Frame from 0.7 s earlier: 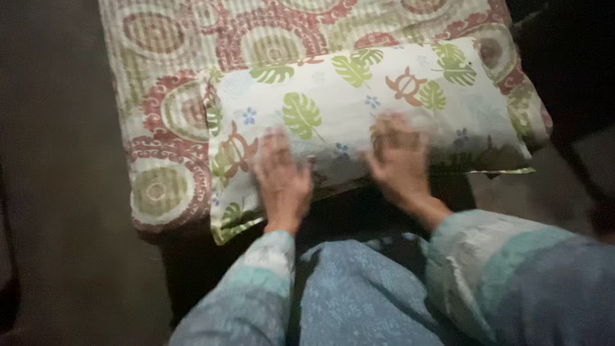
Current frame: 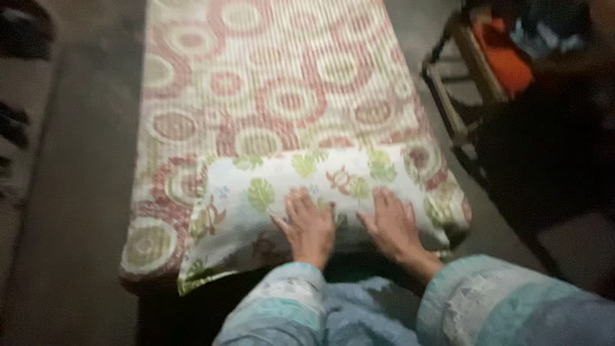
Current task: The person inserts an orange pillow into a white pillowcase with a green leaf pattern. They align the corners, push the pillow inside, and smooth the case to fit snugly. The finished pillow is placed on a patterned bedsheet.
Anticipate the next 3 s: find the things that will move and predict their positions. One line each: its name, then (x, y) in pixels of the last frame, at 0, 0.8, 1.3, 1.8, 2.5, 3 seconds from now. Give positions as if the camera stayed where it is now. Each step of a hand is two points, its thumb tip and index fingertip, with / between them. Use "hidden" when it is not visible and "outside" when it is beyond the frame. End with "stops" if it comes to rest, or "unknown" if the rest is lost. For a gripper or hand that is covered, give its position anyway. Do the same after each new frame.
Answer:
left hand: (332, 204)/(302, 188) (344, 200)/(318, 172) (351, 192)/(326, 160) (350, 181)/(323, 147) (351, 165)/(323, 127) (357, 163)/(327, 126)
right hand: (359, 214)/(378, 189) (362, 215)/(378, 178) (360, 209)/(379, 169) (360, 195)/(386, 149) (366, 179)/(392, 135) (367, 177)/(393, 133)

